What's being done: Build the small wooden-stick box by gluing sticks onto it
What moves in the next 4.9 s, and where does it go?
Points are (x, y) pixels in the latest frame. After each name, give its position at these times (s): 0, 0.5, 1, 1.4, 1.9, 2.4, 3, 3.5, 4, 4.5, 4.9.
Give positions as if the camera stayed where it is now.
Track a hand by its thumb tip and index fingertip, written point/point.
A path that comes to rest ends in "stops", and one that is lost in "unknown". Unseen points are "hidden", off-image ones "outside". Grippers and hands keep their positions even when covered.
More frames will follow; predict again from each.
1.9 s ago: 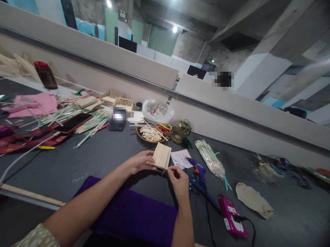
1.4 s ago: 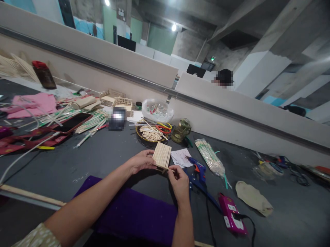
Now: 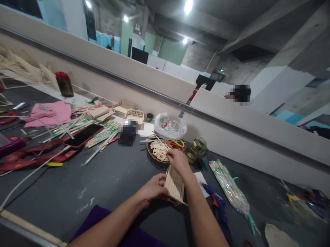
translucent white glue stick: hidden hidden hidden hidden hidden hidden hidden (170, 135) (161, 138) stops
right hand: (169, 157)/(167, 157) (163, 150)/(162, 150) (155, 148)/(158, 149) (164, 150)/(165, 151) (168, 152)/(167, 154) (165, 150)/(163, 150) (164, 150)/(162, 149) (171, 133)/(172, 135) (170, 140)/(170, 138) (171, 153)/(169, 153) (192, 197)/(190, 198)

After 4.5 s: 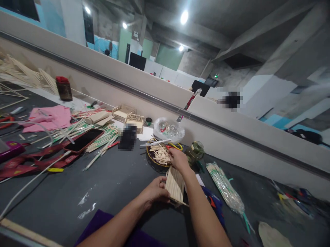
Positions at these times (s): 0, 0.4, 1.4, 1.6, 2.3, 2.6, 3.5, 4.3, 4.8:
left hand: (171, 197)/(170, 182) (172, 197)/(172, 182) (174, 189)/(173, 184) (174, 189)/(172, 182) (174, 196)/(173, 182) (174, 195)/(173, 182) (174, 190)/(171, 181) (174, 194)/(172, 182) (174, 197)/(172, 182)
right hand: (170, 156)/(168, 156) (191, 198)/(190, 199) (187, 196)/(183, 195) (185, 203)/(181, 200) (191, 203)/(187, 200) (188, 204)/(184, 204) stops

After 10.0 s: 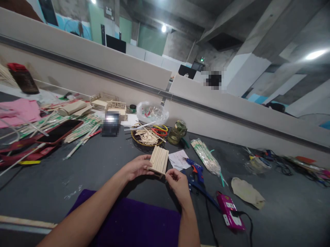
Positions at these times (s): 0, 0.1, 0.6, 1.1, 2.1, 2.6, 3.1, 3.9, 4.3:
thin wooden stick: (159, 172) (159, 172) (159, 172) (168, 169) (155, 164) (154, 164) (154, 165) (170, 167) (164, 171)
left hand: (155, 166)/(155, 159) (155, 167)/(155, 159) (155, 168)/(156, 159) (154, 164)/(156, 159) (157, 170)/(160, 163) (157, 172)/(161, 164) (157, 172)/(160, 163) stops
right hand: (166, 175)/(166, 177) (166, 175)/(166, 177) (166, 174)/(166, 176) (172, 171)/(173, 174) (158, 173)/(156, 173) (157, 174)/(156, 174) (158, 174)/(157, 175) (179, 167)/(177, 171) (173, 167)/(172, 174)

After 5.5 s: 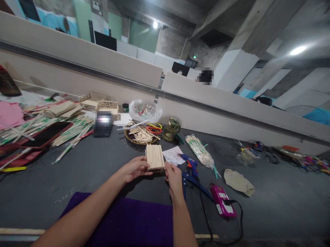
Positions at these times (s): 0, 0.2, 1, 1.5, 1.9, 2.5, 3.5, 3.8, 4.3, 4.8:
left hand: (152, 167)/(152, 161) (152, 167)/(152, 161) (152, 167)/(152, 161) (154, 168)/(152, 161) (154, 168)/(152, 161) (154, 168)/(152, 161) (155, 168)/(152, 161) (154, 164)/(152, 160) (149, 156)/(149, 155) (160, 166)/(162, 169)

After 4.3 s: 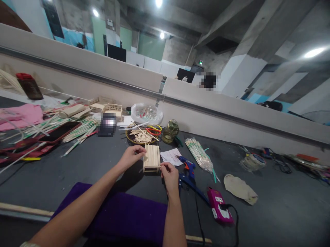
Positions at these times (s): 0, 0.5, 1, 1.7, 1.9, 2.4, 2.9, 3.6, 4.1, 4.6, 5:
thin wooden stick: (154, 166) (156, 166) (160, 166) (159, 166) (159, 166) (159, 166) (161, 164) (161, 163) (161, 163) (153, 159) (149, 155)
left hand: (145, 154)/(146, 153) (155, 164)/(157, 167) (156, 165)/(156, 168) (157, 165)/(157, 168) (156, 165)/(156, 169) (155, 165)/(156, 168) (160, 165)/(159, 166) (160, 164)/(162, 164) (159, 164)/(162, 165) (156, 159)/(157, 162) (153, 154)/(154, 156)
right hand: (162, 166)/(160, 166) (163, 166)/(160, 166) (167, 166)/(164, 165) (164, 167)/(160, 165) (165, 167)/(160, 165) (164, 168)/(160, 165) (165, 168)/(161, 164) (164, 168)/(161, 164) (163, 169)/(160, 164) (172, 170)/(174, 164) (177, 188)/(190, 180)

